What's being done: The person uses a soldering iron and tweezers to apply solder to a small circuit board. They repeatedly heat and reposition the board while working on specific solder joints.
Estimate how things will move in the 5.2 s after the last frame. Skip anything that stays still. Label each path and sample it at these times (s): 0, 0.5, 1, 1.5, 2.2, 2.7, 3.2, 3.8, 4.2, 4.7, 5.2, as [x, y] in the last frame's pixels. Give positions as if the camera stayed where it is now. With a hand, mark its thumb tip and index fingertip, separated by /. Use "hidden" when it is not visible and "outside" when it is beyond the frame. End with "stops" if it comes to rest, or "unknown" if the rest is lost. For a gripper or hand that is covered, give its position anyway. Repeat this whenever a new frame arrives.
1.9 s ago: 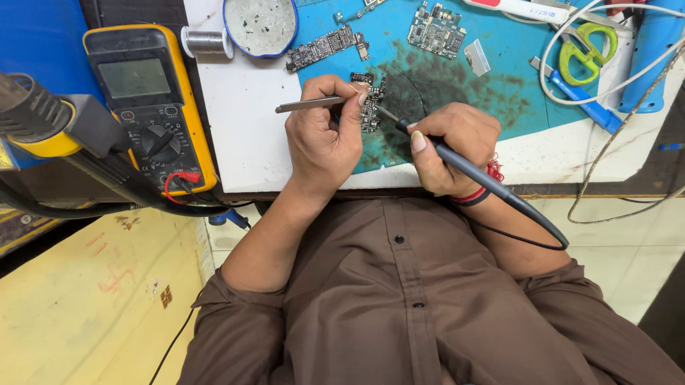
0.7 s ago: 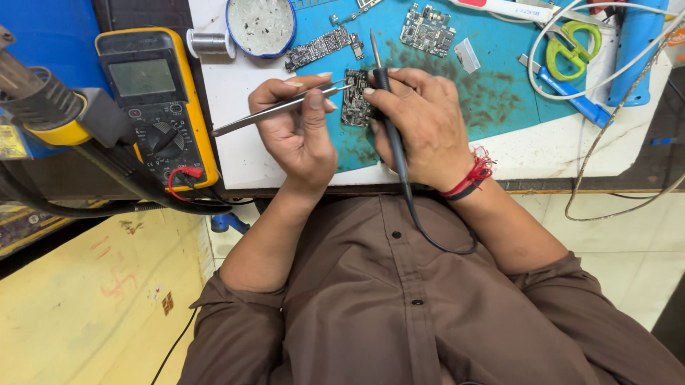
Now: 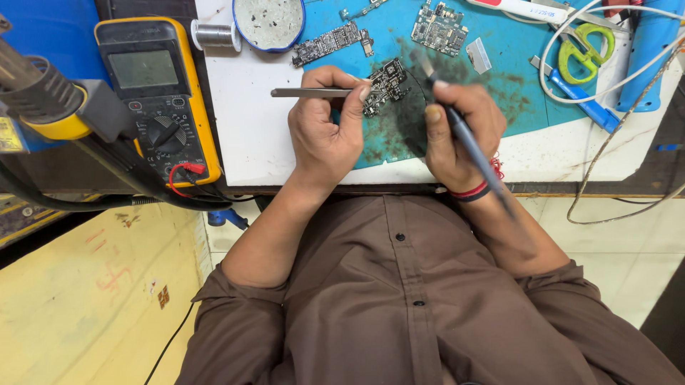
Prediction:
black soldering iron: [460, 128] [453, 153] stops
right hand: [428, 101]/[440, 85] [418, 126]/[421, 124] stops

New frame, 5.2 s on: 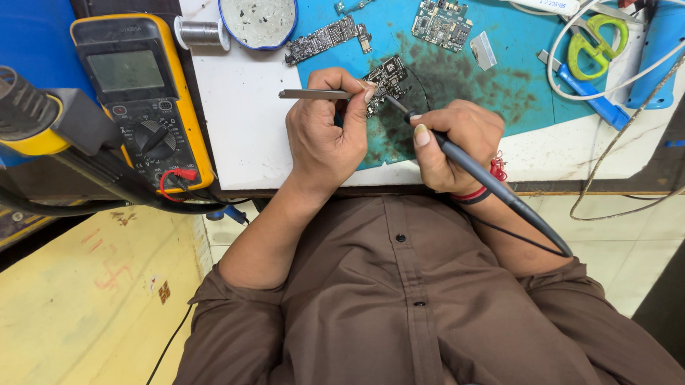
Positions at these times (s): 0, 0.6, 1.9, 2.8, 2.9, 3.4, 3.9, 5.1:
black soldering iron: [455, 153] [456, 151] [451, 141] [398, 97] [399, 96] [406, 103] [409, 104] [430, 117]
metal tweezers: [324, 95] [326, 95] [315, 79] [223, 13] [227, 16] [220, 28] [216, 29] [278, 83]
small black circuit board: [385, 82] [385, 82] [385, 82] [379, 87] [379, 87] [381, 89] [382, 91] [389, 101]
left hand: [367, 87]/[356, 88] [369, 88]/[357, 89] [360, 75]/[345, 76] outside outside outside [260, 3]/[248, 2] [323, 66]/[310, 65]
right hand: [419, 123]/[422, 122] [421, 120]/[424, 121] [417, 110]/[415, 98] [376, 105]/[378, 66] [374, 105]/[381, 67] [376, 105]/[385, 69] [377, 106]/[390, 71] [393, 101]/[416, 51]

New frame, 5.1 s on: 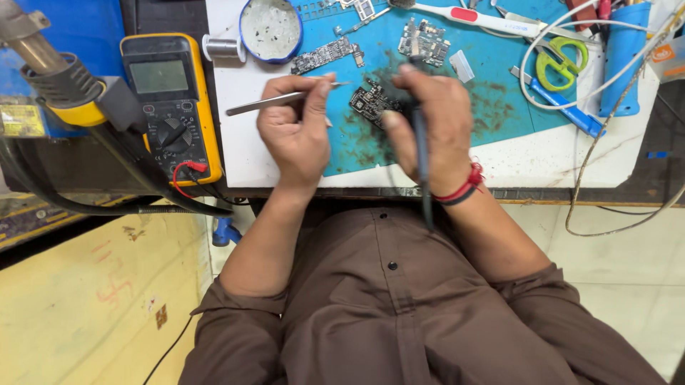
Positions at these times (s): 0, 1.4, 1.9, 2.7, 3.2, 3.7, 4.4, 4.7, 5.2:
black soldering iron: [420, 126] [470, 139] [469, 142] [465, 143] [464, 144] [464, 148] [417, 118] [440, 112] [448, 153]
metal tweezers: [286, 98] [333, 111] [331, 109] [333, 109] [332, 109] [332, 109] [327, 106] [318, 105] [328, 106]
left hand: [325, 85]/[314, 84] [371, 103]/[363, 101] [368, 103]/[364, 100] [370, 102]/[362, 100] [369, 102]/[364, 100] [369, 102]/[363, 100] [365, 100]/[357, 103] stops
right hand: [387, 114]/[404, 68] [432, 115]/[435, 119] [431, 116]/[436, 120] [428, 118]/[433, 122] [427, 119]/[432, 123] [427, 121]/[432, 127] [399, 121]/[403, 93] [415, 118]/[446, 82] [415, 129]/[423, 132]

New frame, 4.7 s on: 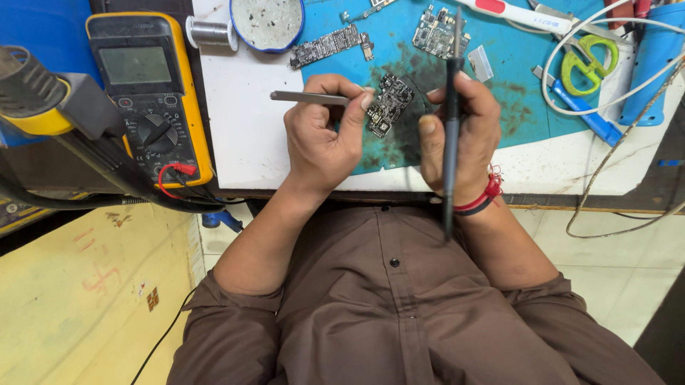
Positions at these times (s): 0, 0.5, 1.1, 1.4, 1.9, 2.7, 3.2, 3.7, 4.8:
black soldering iron: [452, 112] [457, 156] [452, 158] [452, 158] [451, 158] [449, 160] stops
right hand: [425, 118]/[461, 79] [422, 128]/[431, 131] [416, 129]/[426, 131] [416, 129]/[426, 131] [415, 131]/[425, 133] [412, 136]/[426, 133] stops

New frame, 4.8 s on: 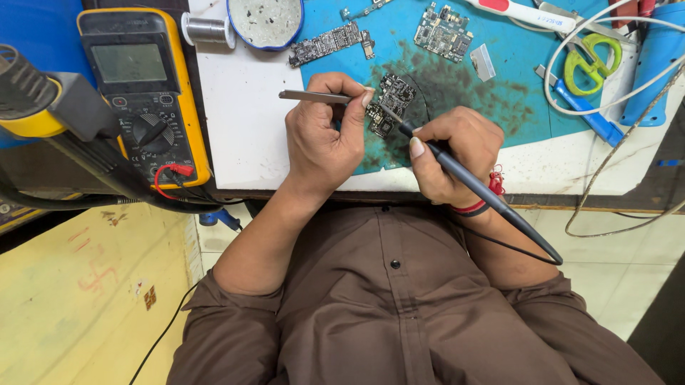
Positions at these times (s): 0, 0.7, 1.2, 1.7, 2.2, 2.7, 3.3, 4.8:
right hand: [413, 138]/[426, 136] [415, 139]/[426, 138] [415, 138]/[425, 136] [416, 139]/[426, 137] [415, 139]/[424, 136] [416, 139]/[425, 138] [416, 138]/[425, 137] [428, 129]/[427, 114]

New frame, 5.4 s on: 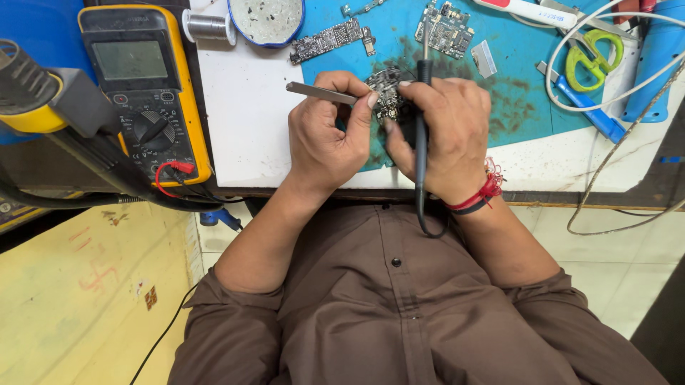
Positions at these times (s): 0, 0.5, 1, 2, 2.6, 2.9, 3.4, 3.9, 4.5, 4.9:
black soldering iron: [422, 115] [424, 117] [474, 154] [466, 154] stops
right hand: [395, 123]/[408, 88] [409, 109]/[408, 80] [439, 128]/[442, 125] [431, 124]/[435, 128] stops

